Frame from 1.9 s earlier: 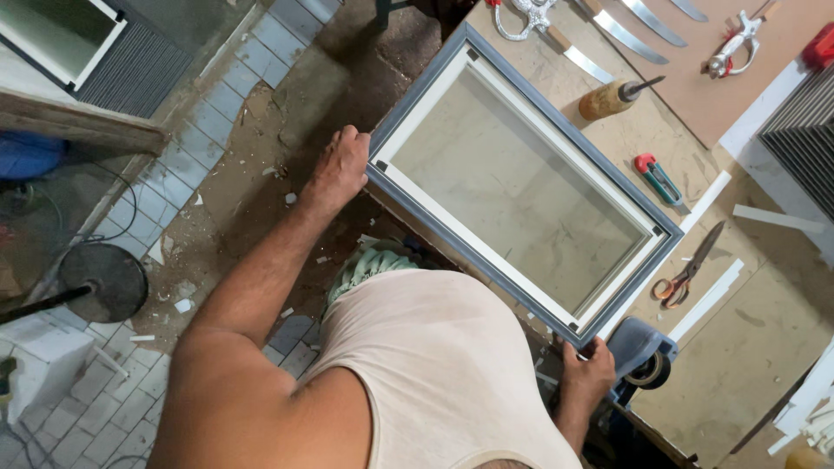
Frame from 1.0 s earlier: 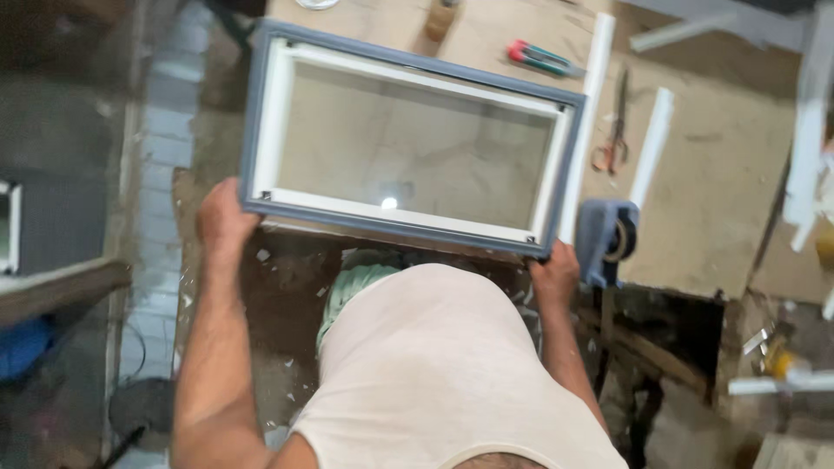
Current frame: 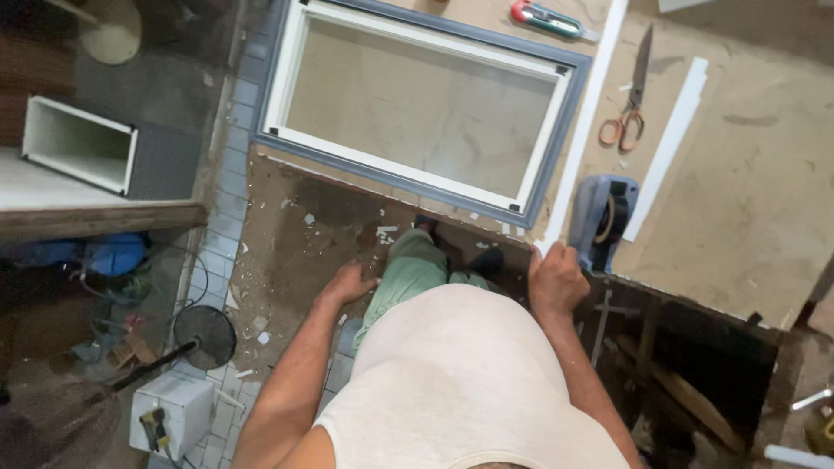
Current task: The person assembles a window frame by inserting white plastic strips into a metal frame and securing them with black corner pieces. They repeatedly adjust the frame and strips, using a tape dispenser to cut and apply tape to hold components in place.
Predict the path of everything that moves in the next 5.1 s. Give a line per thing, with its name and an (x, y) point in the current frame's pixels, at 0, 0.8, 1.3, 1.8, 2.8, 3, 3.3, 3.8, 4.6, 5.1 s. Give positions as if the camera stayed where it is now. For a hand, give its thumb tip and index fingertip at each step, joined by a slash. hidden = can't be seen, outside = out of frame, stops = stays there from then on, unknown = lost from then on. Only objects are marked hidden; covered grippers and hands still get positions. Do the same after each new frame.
long white plastic strip: (589, 117) (557, 117) (379, 109) (340, 117) (370, 153) stops
long white plastic strip: hidden hidden hidden hidden hidden hidden (592, 141) (582, 58) (419, 64) (420, 33)
left hand: (384, 278)/(377, 254) (438, 201)/(443, 192) (385, 94)/(396, 95) (281, 93)/(285, 77) (278, 134)/(270, 121) (274, 143)/(268, 131) (269, 132)/(265, 124) (357, 111)/(359, 101) outside outside
right hand: (532, 249)/(553, 254) (558, 226)/(565, 237) (509, 222)/(516, 218) (534, 202)/(539, 198) (491, 226)/(514, 211) (515, 227)/(539, 223) (548, 254)/(562, 260) (531, 201)/(538, 203) (551, 97)/(566, 92) (553, 71)/(584, 75)

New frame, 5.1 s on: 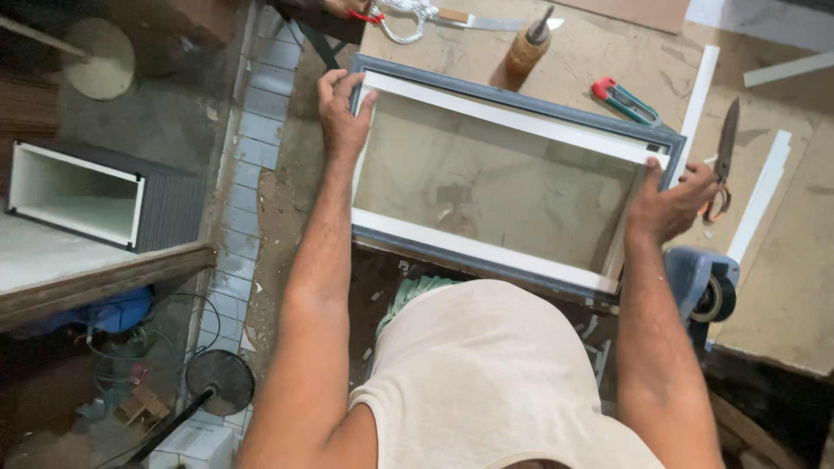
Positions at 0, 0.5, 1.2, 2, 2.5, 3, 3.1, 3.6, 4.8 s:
short white plastic strip: hidden hidden hidden (767, 208) (773, 230) (756, 223) (682, 209) (641, 221) (639, 223)
left hand: (378, 87)/(365, 65) (381, 88)/(375, 63) (390, 87)/(366, 54) (330, 167)/(280, 109) (421, 223)/(414, 194) (538, 254)/(544, 234) (562, 255)/(569, 235) (604, 260)/(621, 232) (609, 275)/(641, 244)
right hand: (653, 156)/(687, 162) (652, 157)/(670, 144) (668, 150)/(706, 147) (743, 268)/(752, 263) (749, 276)/(757, 283) (679, 268)/(683, 272) (643, 259)/(650, 262) (622, 265)/(643, 277) (709, 341)/(707, 342)

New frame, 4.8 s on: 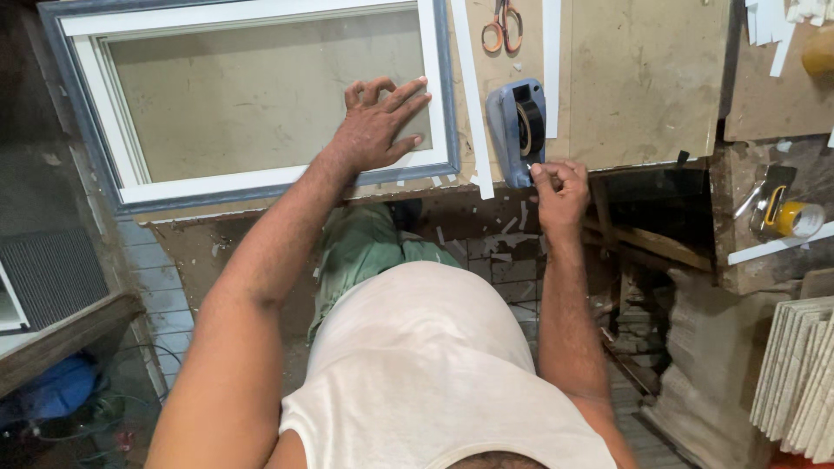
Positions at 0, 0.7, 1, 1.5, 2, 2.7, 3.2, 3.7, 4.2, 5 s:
black tape piece: hidden (536, 182) (539, 187) (441, 167) (436, 161) stops
black tape piece: hidden hidden hidden hidden hidden hidden hidden (537, 176) (500, 206) (436, 28)
left hand: (417, 140)/(429, 94) (419, 154)/(431, 96) (418, 156)/(429, 96) (415, 158)/(426, 96) (416, 159)/(425, 95) (416, 158)/(425, 94) (411, 156)/(421, 90) (407, 159)/(420, 91) (426, 137)/(427, 79) (409, 14)/(407, 14)
right hand: (535, 166)/(537, 168) (535, 183)/(538, 190) (537, 191)/(543, 192) (444, 163)/(451, 145) (432, 154)/(449, 151) (460, 174)/(488, 172) (535, 159)/(533, 160) (532, 179)/(533, 181) (491, 210)/(499, 201) (420, 17)/(425, 15)

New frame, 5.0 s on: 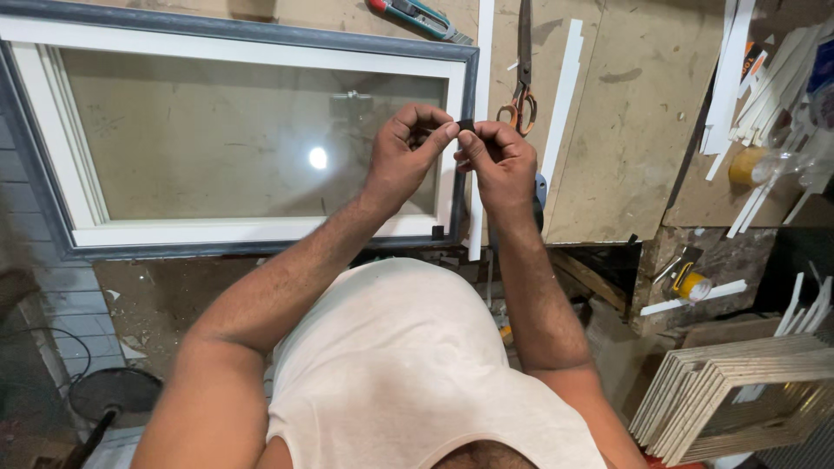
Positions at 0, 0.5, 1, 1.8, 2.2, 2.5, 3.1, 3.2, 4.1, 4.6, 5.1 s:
short white plastic strip: (562, 107) (562, 107) (562, 107) (563, 120) (589, 153) (552, 202) (386, 211) (373, 215) (192, 162) (79, 135) (57, 144)
black tape piece: (465, 126) (455, 69) (452, 63) (450, 57) stops
black tape piece: hidden hidden hidden hidden hidden hidden hidden hidden (520, 266) (389, 320) (325, 335)
left hand: (452, 129)/(448, 125) (455, 94)/(434, 57) (455, 92)/(440, 51) (458, 96)/(475, 36) (470, 106)/(469, 50) (533, 243)/(540, 200) (390, 217)/(418, 220) (373, 227)/(399, 217) (173, 189)/(145, 163) (66, 173)/(30, 136) (44, 190)/(21, 155)
right hand: (462, 134)/(465, 128) (456, 50)/(465, 53) (444, 49)/outside (546, 163)/(560, 173) (580, 189)/(581, 193) (554, 266)/(536, 261) (525, 243)/(522, 240) (530, 242)/(525, 241) (511, 260)/(515, 265) (372, 304)/(383, 311) (299, 319)/(308, 322)

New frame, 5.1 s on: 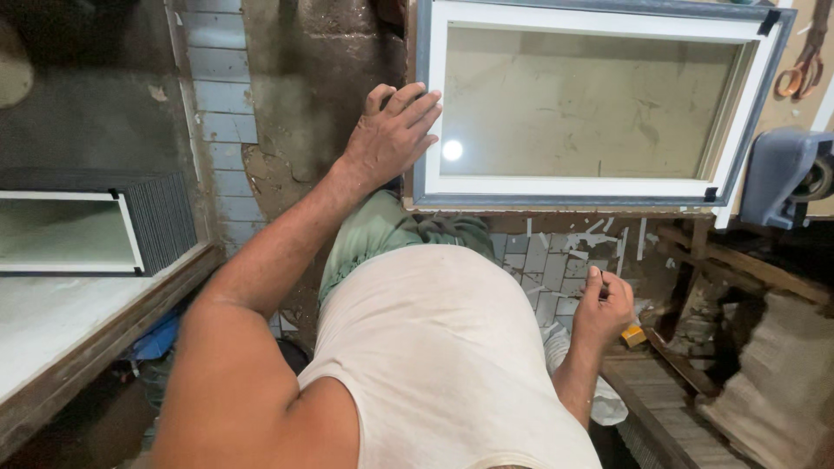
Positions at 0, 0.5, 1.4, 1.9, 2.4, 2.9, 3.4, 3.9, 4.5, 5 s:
black tape piece: (603, 289) (473, 198) (446, 174) (442, 189) (442, 189) (442, 189) (442, 189) (442, 189) hidden hidden
black tape piece: hidden hidden hidden hidden hidden (819, 215) (812, 221) (752, 216) (515, 100) (493, 64)
left hand: (431, 140)/(436, 108) (432, 168)/(434, 112) (430, 173)/(433, 111) (435, 174)/(429, 99) (437, 154)/(419, 138) (443, 208)/(445, 211) (487, 200)/(475, 194) (621, 182)/(612, 163) (537, 96)/(527, 90) (495, 66)/(489, 55)
right hand: (593, 269)/(596, 274) (472, 201)/(469, 196) (433, 186)/(456, 180) (508, 207)/(538, 202) (833, 225)/outside (830, 213)/(816, 215) (811, 219)/(814, 219) (730, 226)/(736, 215) (542, 130)/(588, 42) (491, 105)/(508, 30)

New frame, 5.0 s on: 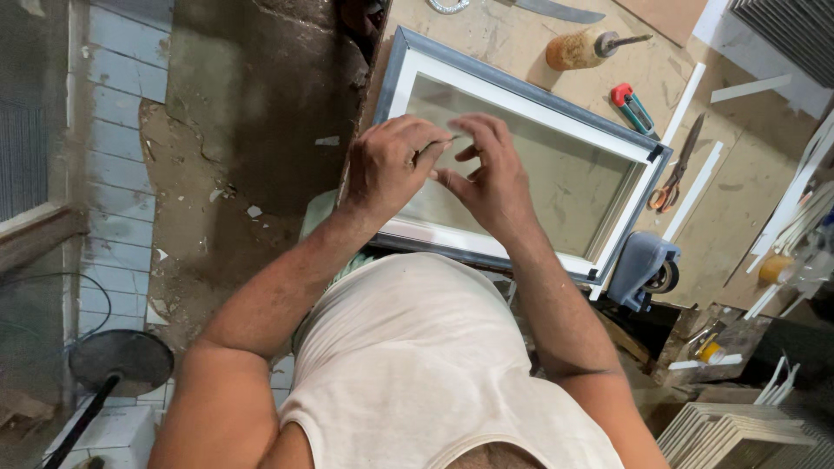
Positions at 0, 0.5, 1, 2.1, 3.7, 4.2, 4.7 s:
black tape piece: (443, 141) (440, 89) (416, 37) (455, 44) hidden hidden (598, 204)
grey frame with wooden back: hidden hidden hidden hidden outside (763, 420) (778, 311)
left hand: (445, 143)/(441, 131) (440, 117)/(429, 94) (450, 135)/(428, 85) (443, 128)/(431, 78) (532, 274)/(525, 252) (599, 276)/(615, 256) (607, 267)/(604, 221)
right hand: (433, 175)/(463, 116) (453, 98)/(457, 102) (419, 40)/(428, 38) (412, 87)/(422, 28) outside unknown

